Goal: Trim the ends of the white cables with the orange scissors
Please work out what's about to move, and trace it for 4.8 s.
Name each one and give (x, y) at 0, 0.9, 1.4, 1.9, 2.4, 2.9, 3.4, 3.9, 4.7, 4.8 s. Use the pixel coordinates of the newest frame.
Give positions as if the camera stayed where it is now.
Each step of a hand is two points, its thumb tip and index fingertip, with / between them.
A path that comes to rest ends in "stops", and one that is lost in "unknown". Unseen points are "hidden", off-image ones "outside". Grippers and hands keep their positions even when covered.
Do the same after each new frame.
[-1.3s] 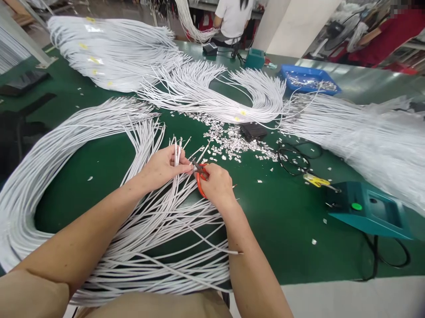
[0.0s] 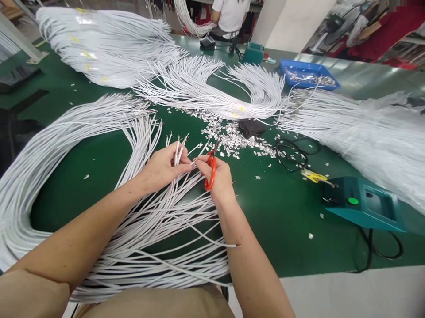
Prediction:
orange-handled scissors: (212, 166) (220, 163) (219, 165) (211, 165) (203, 168) (212, 165) (218, 165) (219, 163) (205, 163) (206, 163)
small handful of white cables: (173, 187) (178, 186) (178, 185) (174, 182) (174, 184) (173, 184) (175, 186) (179, 195) (176, 184) (176, 184)
left hand: (193, 166)/(186, 160) (199, 168)/(194, 157) (202, 163)/(186, 163) (199, 158)/(196, 153) (197, 159)/(195, 153) (195, 158)/(193, 154) (197, 159)/(195, 157) (201, 163)/(202, 164) (192, 151)/(200, 144) (193, 152)/(200, 145)
right hand: (195, 160)/(195, 160) (209, 153)/(205, 151) (204, 153)/(203, 157) (202, 159)/(204, 165) (203, 165)/(205, 173) (203, 160)/(203, 163) (201, 156)/(202, 157) (206, 155)/(206, 160) (209, 160)/(207, 165) (210, 160)/(208, 165)

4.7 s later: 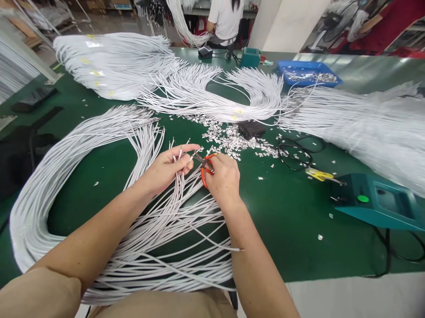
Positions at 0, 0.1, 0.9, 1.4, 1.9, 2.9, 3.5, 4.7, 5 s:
orange-handled scissors: (206, 166) (206, 166) (222, 164) (212, 168) (206, 168) (201, 172) (209, 169) stops
left hand: (192, 155)/(199, 147) (192, 155)/(200, 149) (200, 168)/(200, 146) (198, 169)/(198, 161) (192, 166)/(179, 165) (195, 166)/(190, 163) (194, 164)/(193, 161) (196, 175)/(196, 158) (199, 174)/(193, 155)
right hand: (210, 163)/(207, 167) (210, 163)/(209, 168) (206, 154)/(204, 159) (204, 159)/(200, 155) (196, 163)/(196, 165) (198, 170)/(201, 177) (203, 166)/(203, 169) (199, 163)/(198, 165) (195, 164)/(195, 164)

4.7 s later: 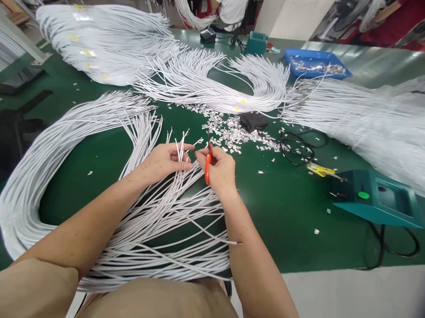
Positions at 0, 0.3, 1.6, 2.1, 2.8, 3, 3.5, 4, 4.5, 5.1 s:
orange-handled scissors: (209, 162) (211, 159) (204, 166) (214, 159) (216, 157) (207, 162) (202, 163) (200, 164) (206, 164) (214, 159)
left hand: (195, 166)/(195, 149) (198, 165)/(192, 146) (195, 159)/(190, 141) (199, 162)/(193, 143) (193, 162)/(198, 154) (196, 165)/(199, 162) (191, 158)/(177, 155) (194, 156)/(182, 150) (193, 156)/(181, 151) (197, 158)/(185, 155)
right hand: (198, 155)/(197, 156) (194, 155)/(194, 155) (200, 163)/(204, 170) (197, 155)/(196, 155) (206, 149)/(203, 148) (197, 153)/(193, 150) (194, 157)/(194, 161) (200, 163)/(201, 169) (200, 160)/(202, 166) (198, 151)/(198, 154)

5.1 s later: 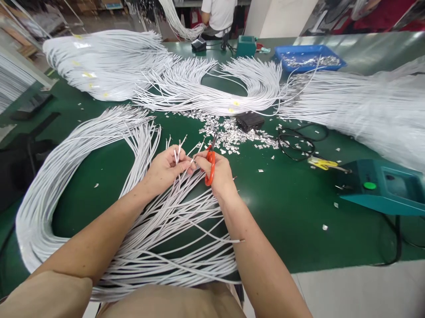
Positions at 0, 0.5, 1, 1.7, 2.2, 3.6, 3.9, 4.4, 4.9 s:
orange-handled scissors: (211, 162) (215, 160) (217, 159) (213, 160) (201, 165) (226, 156) (213, 160) (211, 162) (202, 166)
small handful of white cables: (176, 184) (176, 183) (182, 180) (182, 181) (179, 182) (184, 182) (184, 182) stops
left hand: (193, 162)/(182, 161) (194, 165)/(180, 160) (193, 158)/(193, 154) (196, 160)/(192, 150) (192, 158)/(191, 154) (195, 162)/(198, 150) (195, 160)/(197, 155) (194, 159)/(191, 150) (193, 159)/(191, 157)
right hand: (194, 156)/(195, 158) (199, 148)/(199, 158) (202, 149)/(201, 146) (196, 154)/(196, 156) (201, 162)/(204, 171) (215, 147)/(212, 146) (200, 151)/(197, 152) (199, 154)/(198, 161) (202, 165)/(203, 171)

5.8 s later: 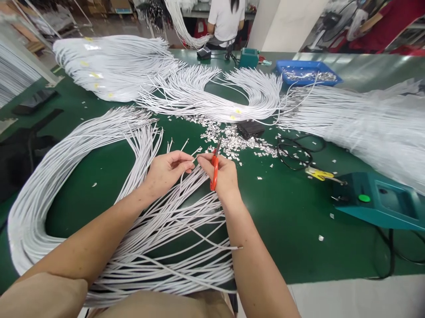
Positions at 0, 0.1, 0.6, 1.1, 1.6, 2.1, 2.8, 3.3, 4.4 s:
orange-handled scissors: (215, 164) (215, 164) (215, 166) (215, 164) (213, 167) (219, 164) (203, 169) (214, 168) (153, 208)
loose pile of white cables: (171, 247) (171, 247) (171, 247) (171, 247) (171, 247) (171, 247) (171, 247) (171, 247) (142, 258)
left hand: (194, 163)/(194, 161) (194, 164)/(194, 162) (195, 165)/(195, 163) (197, 165)/(194, 161) (198, 166)/(202, 152) (194, 166)/(198, 151) (191, 162)/(194, 154) (195, 168)/(200, 152) unknown
right hand: (200, 158)/(198, 159) (199, 158)/(198, 157) (199, 159)/(197, 157) (199, 160)/(197, 160) (195, 162)/(196, 165) (207, 156)/(205, 161) (205, 167)/(207, 176) (194, 162)/(193, 164) (154, 211)/(158, 205)

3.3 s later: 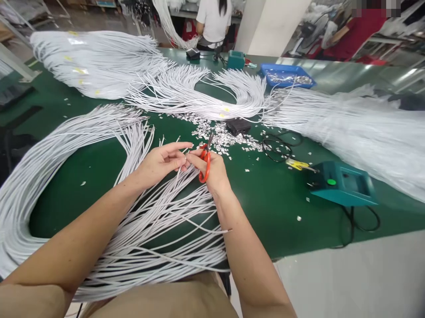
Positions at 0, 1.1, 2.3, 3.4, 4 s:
orange-handled scissors: (206, 159) (148, 200) (148, 254) (221, 153) (218, 157)
loose pile of white cables: (163, 237) (138, 250) (134, 283) (170, 259) (170, 259)
thick bunch of white cables: (131, 163) hidden (111, 209) (163, 186) (161, 186)
right hand: (188, 153)/(187, 157) (149, 202)/(154, 197) (142, 264)/(152, 244) (204, 145)/(205, 151) (204, 152)/(206, 159)

